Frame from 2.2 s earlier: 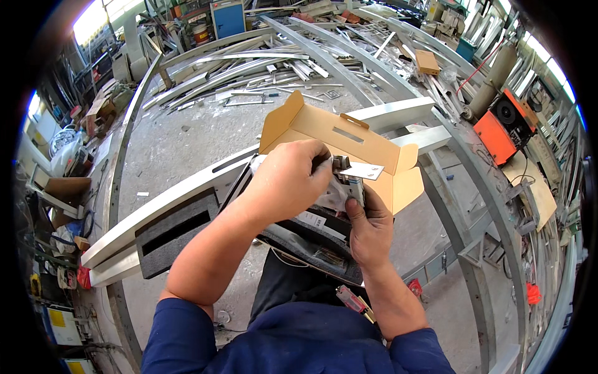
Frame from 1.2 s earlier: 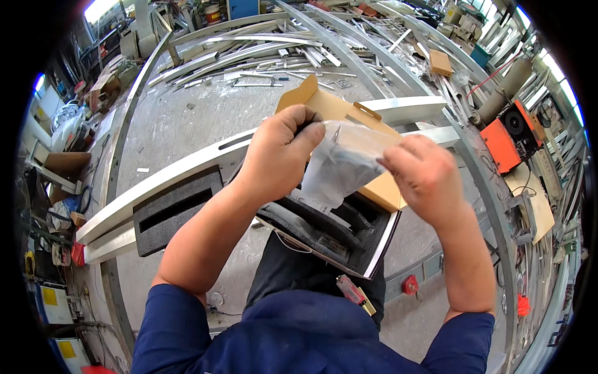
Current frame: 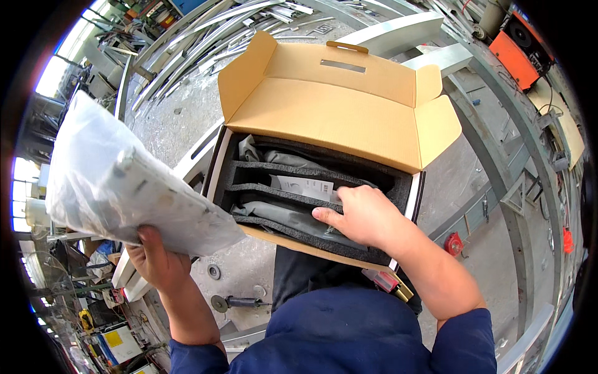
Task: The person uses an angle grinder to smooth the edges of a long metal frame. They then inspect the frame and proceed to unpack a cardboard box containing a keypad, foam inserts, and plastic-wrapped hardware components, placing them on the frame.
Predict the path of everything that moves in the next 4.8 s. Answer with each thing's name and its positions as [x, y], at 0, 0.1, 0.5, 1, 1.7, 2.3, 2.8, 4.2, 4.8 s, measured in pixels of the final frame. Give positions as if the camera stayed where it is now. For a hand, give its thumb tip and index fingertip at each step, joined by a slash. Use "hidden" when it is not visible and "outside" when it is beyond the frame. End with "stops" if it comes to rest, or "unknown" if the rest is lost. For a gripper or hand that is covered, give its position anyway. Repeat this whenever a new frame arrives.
metal lock body in a translucent plastic bag: [145, 194] [145, 195] [140, 177] [149, 160] [293, 147] [286, 141] [276, 132] [276, 186] [281, 180]
small strike plate in white plastic wrap: hidden hidden hidden hidden hidden hidden [338, 185] [332, 193] [314, 185]
left hand: [139, 235]/[130, 201] [142, 237]/[131, 204] [145, 222]/[136, 190] [157, 211]/[144, 180] [247, 182]/[233, 162] [245, 179]/[228, 164] [229, 168]/[217, 149] [295, 203]/[297, 177] [299, 201]/[303, 172]
right hand: [318, 218]/[342, 196] [322, 219]/[342, 190] [322, 216]/[331, 193] [331, 205]/[323, 198] [340, 205]/[331, 198] [334, 204]/[335, 203] [353, 205]/[355, 193] [350, 220]/[350, 192] [327, 193]/[320, 175]

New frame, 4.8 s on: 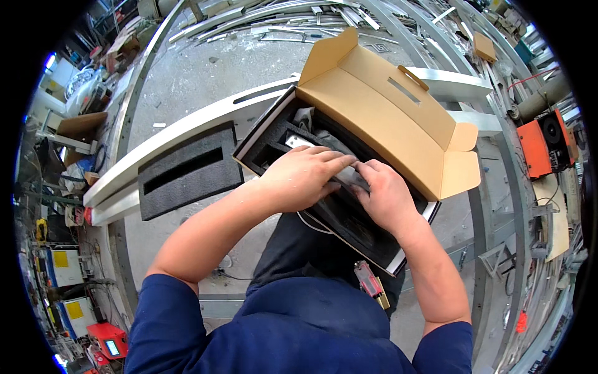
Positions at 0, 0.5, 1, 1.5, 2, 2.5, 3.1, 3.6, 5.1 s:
metal lock body in a translucent plastic bag: [322, 159] [338, 171] [336, 175] [338, 184] [342, 186] [343, 185] [341, 188] [334, 194] [326, 199]
small strike plate in white plastic wrap: [349, 175] [357, 184] [356, 188] [358, 200] [360, 198] [363, 198] [358, 201] [331, 207] [325, 215]
brass lock cylinder with keys and red-and-clear tag: [371, 283] [371, 283] [371, 283] [371, 283] [366, 281] [367, 283] [437, 229] [429, 188] [320, 158]
left hand: [333, 183]/[347, 159] [333, 176]/[345, 166] [335, 182]/[360, 174] [327, 194]/[358, 183] [340, 192]/[357, 182] [344, 190]/[359, 182] [337, 197]/[352, 181] [308, 186]/[326, 180] [305, 191]/[322, 182]
right hand: [356, 187]/[356, 169] [374, 206]/[378, 188] [365, 200]/[368, 181] [400, 262]/[410, 267] [369, 294]/[377, 282] [369, 296]/[371, 281] [437, 241]/[437, 212] [432, 199]/[430, 172] [340, 187]/[334, 185]

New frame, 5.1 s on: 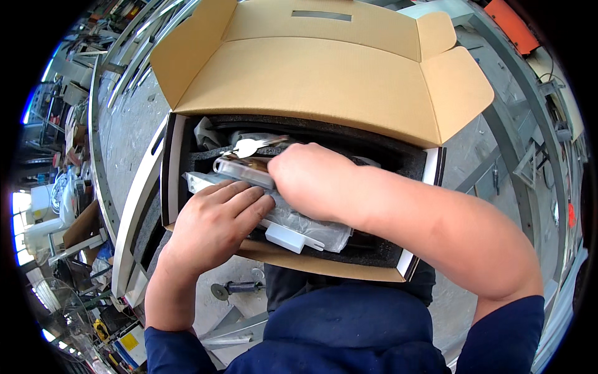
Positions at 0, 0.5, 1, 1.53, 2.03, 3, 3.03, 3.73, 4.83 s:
metal lock body in a translucent plastic bag: [280, 215] [281, 211] [279, 209] [274, 199] [268, 189] [281, 195] [282, 194] [292, 191] [269, 188]
small strike plate in white plastic wrap: [287, 237] [294, 233] [294, 234] [296, 207] [290, 186] [289, 183] [290, 183] [296, 179] [279, 173]
brass lock cylinder with keys and red-and-clear tag: [250, 165] [253, 168] [253, 168] [248, 160] [268, 157] [263, 151] [264, 151] [262, 148] [247, 151]
left hand: [250, 220]/[263, 198] [254, 222]/[268, 201] [254, 223]/[267, 203] [255, 211]/[268, 186] [259, 193]/[261, 169] [257, 185]/[261, 162] [258, 184]/[261, 161] [263, 185]/[269, 154] [235, 165]/[239, 144]
right hand: [294, 186]/[288, 185] [335, 201]/[330, 200] [341, 198]/[340, 196] [288, 177]/[298, 173] [320, 202]/[328, 184] [323, 190]/[322, 174] [324, 188]/[323, 175] [327, 197]/[345, 183] [330, 207]/[339, 177]

